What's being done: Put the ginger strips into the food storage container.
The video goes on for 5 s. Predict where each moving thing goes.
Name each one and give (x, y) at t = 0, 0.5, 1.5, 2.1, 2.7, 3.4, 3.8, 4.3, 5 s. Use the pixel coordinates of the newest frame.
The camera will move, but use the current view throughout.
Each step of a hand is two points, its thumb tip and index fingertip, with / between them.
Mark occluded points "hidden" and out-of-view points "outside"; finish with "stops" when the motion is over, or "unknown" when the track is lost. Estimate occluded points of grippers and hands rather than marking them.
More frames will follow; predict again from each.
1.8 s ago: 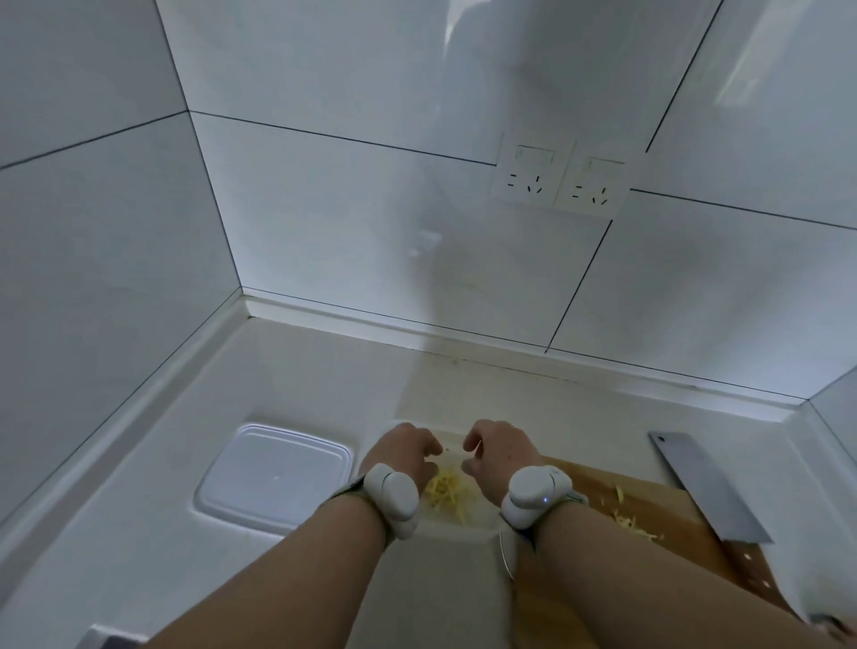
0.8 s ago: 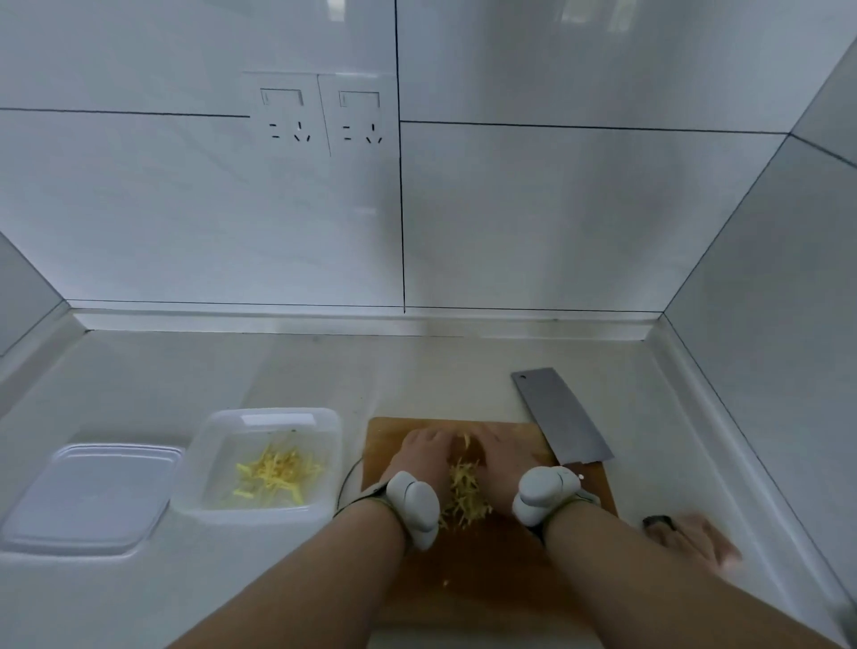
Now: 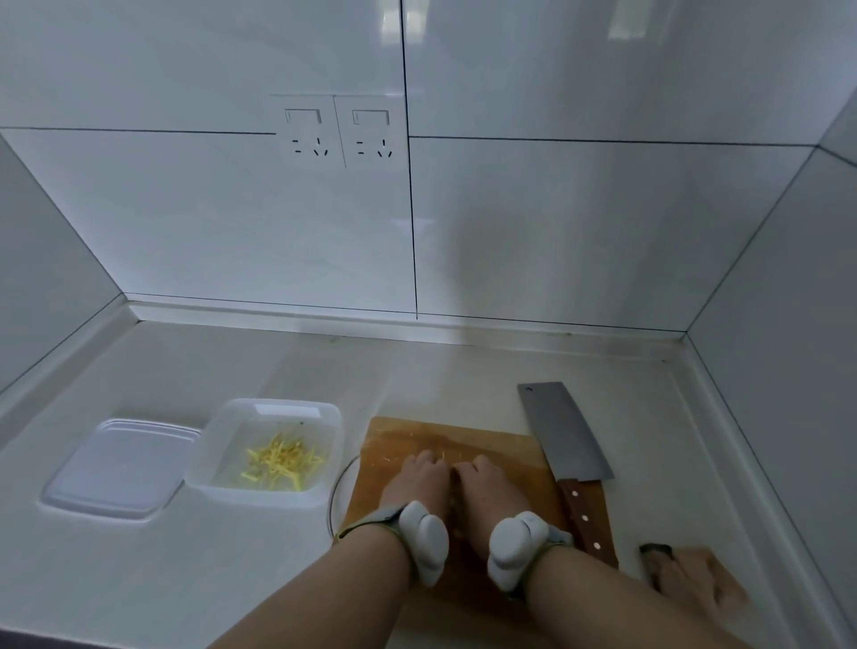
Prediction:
shredded yellow ginger strips: (454, 498) (457, 493) (252, 451) (338, 480) (425, 510) (450, 509) (440, 506) (357, 449) (254, 469)
left hand: (442, 486)/(448, 464) (444, 463)/(450, 466) (235, 410)/(251, 406) (296, 405)/(305, 402) (408, 491)/(423, 469) (434, 498)/(430, 472) (422, 501)/(433, 490) (348, 444)/(356, 432) (242, 449)/(269, 412)
right hand: (453, 507)/(450, 463) (454, 473)/(459, 476) (265, 404)/(267, 401) (319, 422)/(315, 417) (436, 492)/(427, 459) (457, 509)/(469, 472) (443, 504)/(443, 495) (361, 440)/(364, 441) (257, 435)/(254, 420)

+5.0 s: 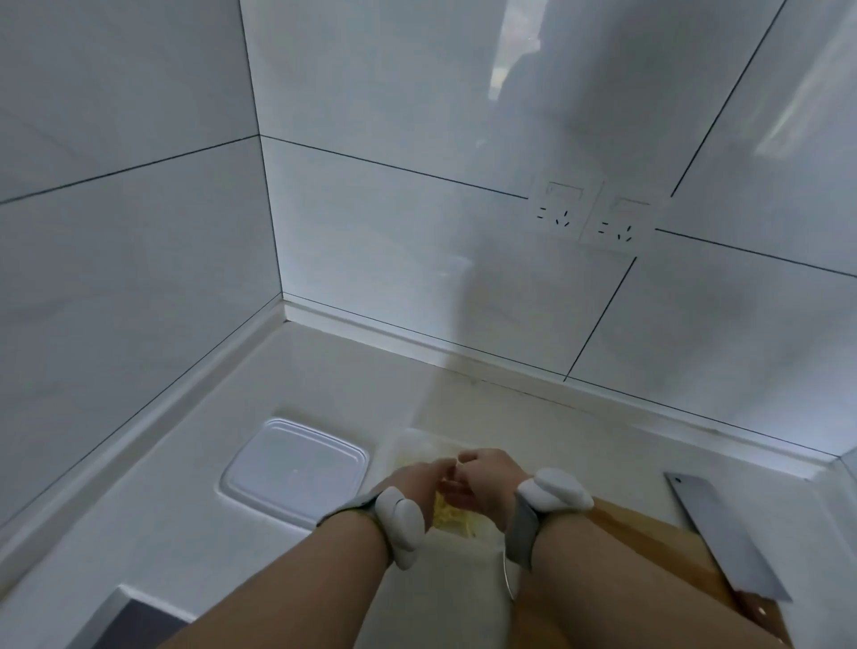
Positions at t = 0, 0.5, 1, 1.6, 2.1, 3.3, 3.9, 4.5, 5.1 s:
cleaver with wooden handle: (732, 549) (732, 549) (732, 549) (732, 549) (732, 549) (695, 582) (717, 623) outside (597, 565)
left hand: (437, 486)/(457, 452) (436, 501)/(455, 466) (455, 463)/(454, 444) (580, 569)/(587, 534) (644, 557)/(643, 544) (596, 570)/(594, 558) (594, 565)/(591, 531) (627, 601)/(595, 540) (609, 540)/(575, 490)
right hand: (458, 477)/(447, 458) (474, 475)/(471, 460) (494, 520)/(462, 471) (607, 591)/(580, 548) (691, 558)/(662, 537) (735, 645)/(732, 638) outside outside (589, 642)/outside

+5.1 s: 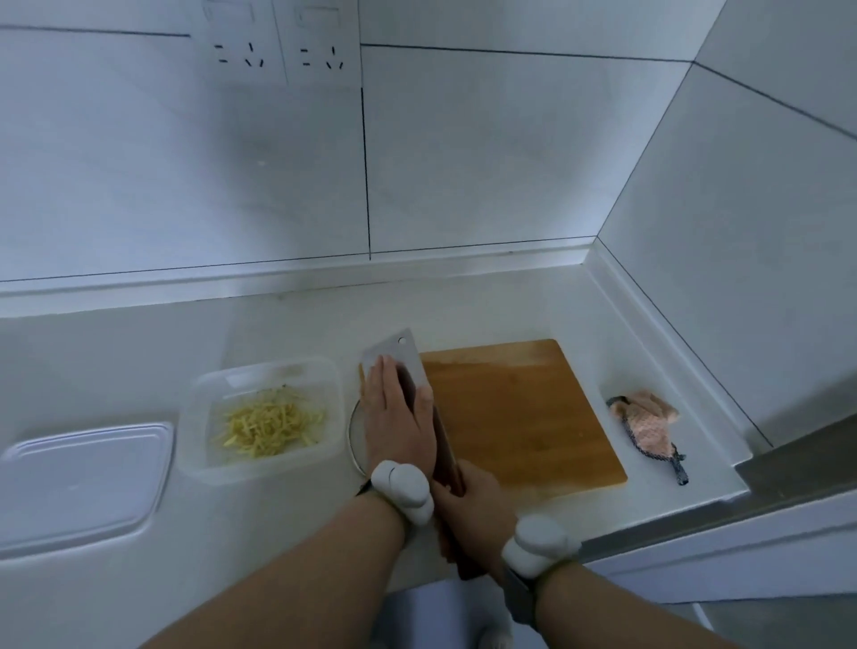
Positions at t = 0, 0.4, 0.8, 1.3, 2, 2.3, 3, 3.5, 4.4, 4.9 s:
cleaver with wooden handle: (420, 408) (299, 358) (254, 372) (258, 365) (285, 337) (271, 355) (278, 366) (315, 387) (536, 381) (526, 382)
left hand: (421, 383)/(384, 356) (293, 347)/(263, 313) (280, 385)/(238, 352) (271, 372)/(230, 352) (282, 399)/(291, 387) (266, 392)/(272, 360) (210, 380)/(213, 399) (256, 403)/(245, 376) (318, 392)/(307, 374) (232, 389)/(244, 391)
right hand: (421, 474)/(437, 499) (322, 424)/(333, 441) (288, 420)/(307, 439) (301, 420)/(314, 431) (310, 381)/(321, 391) (301, 400)/(318, 410) (335, 377)/(331, 359) (372, 422)/(361, 390) (530, 427)/(560, 425) (235, 393)/(218, 378)

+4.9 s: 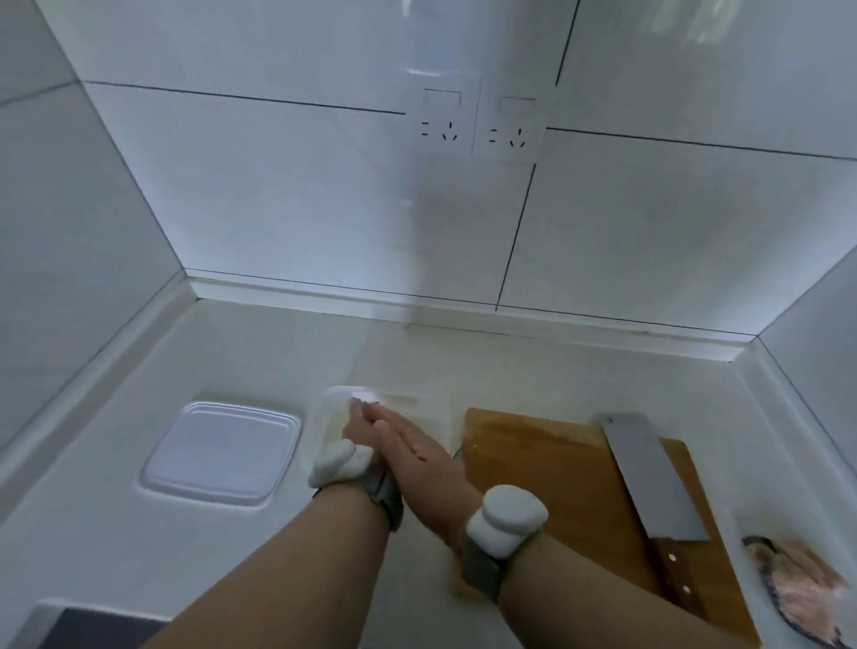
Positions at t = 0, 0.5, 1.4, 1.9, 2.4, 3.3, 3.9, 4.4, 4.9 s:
cleaver with wooden handle: (657, 495) (657, 495) (660, 484) (692, 453) outside hidden hidden outside outside
left hand: (364, 410)/(370, 413) (333, 385)/(345, 388) (587, 459)/(597, 471) unknown
right hand: (376, 421)/(362, 401) (370, 394)/(362, 371) (640, 530)/(657, 522) (670, 514)/(680, 499) outside unknown

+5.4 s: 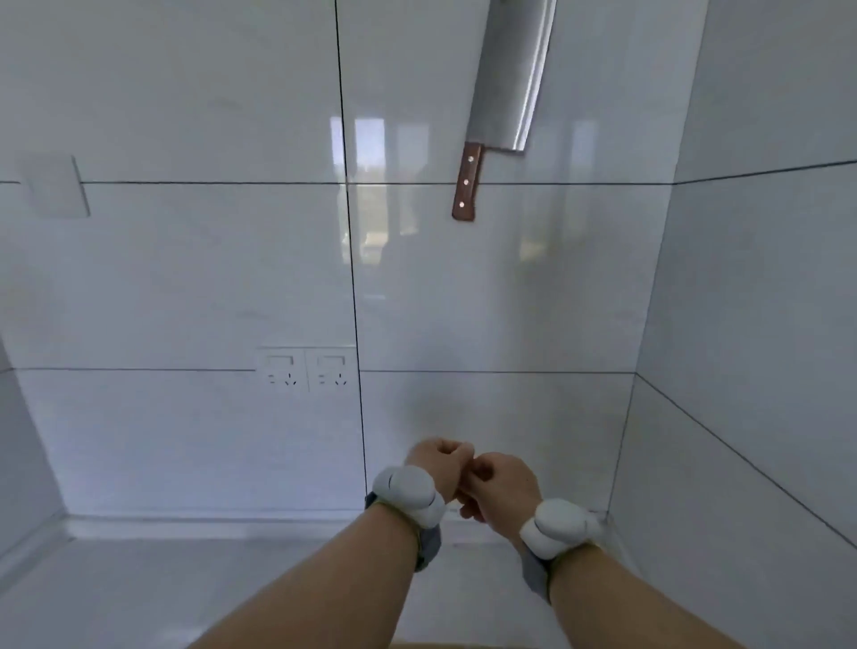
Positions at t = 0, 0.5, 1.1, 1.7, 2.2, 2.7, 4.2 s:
translucent plastic container lid: outside outside outside outside outside (109, 634) outside
left hand: (472, 451)/(474, 463) outside outside/(265, 640) outside outside outside outside
right hand: (457, 473)/(460, 500) outside outside outside outside (167, 595)/(167, 607) outside

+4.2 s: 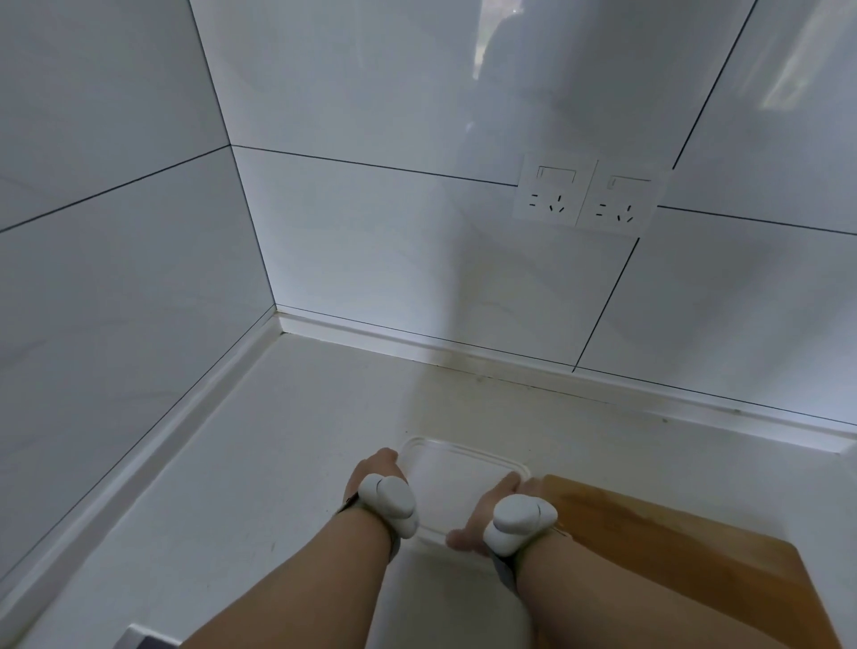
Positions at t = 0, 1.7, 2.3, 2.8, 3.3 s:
translucent plastic container lid: (458, 488) (499, 388) stops
clear plastic food container: (455, 515) (496, 411) stops
wooden cutting board: (676, 569) (676, 569) (676, 569) (681, 579) (853, 478)
right hand: (455, 527)/(510, 483) (598, 497)/(588, 489) outside/(628, 608) outside outside

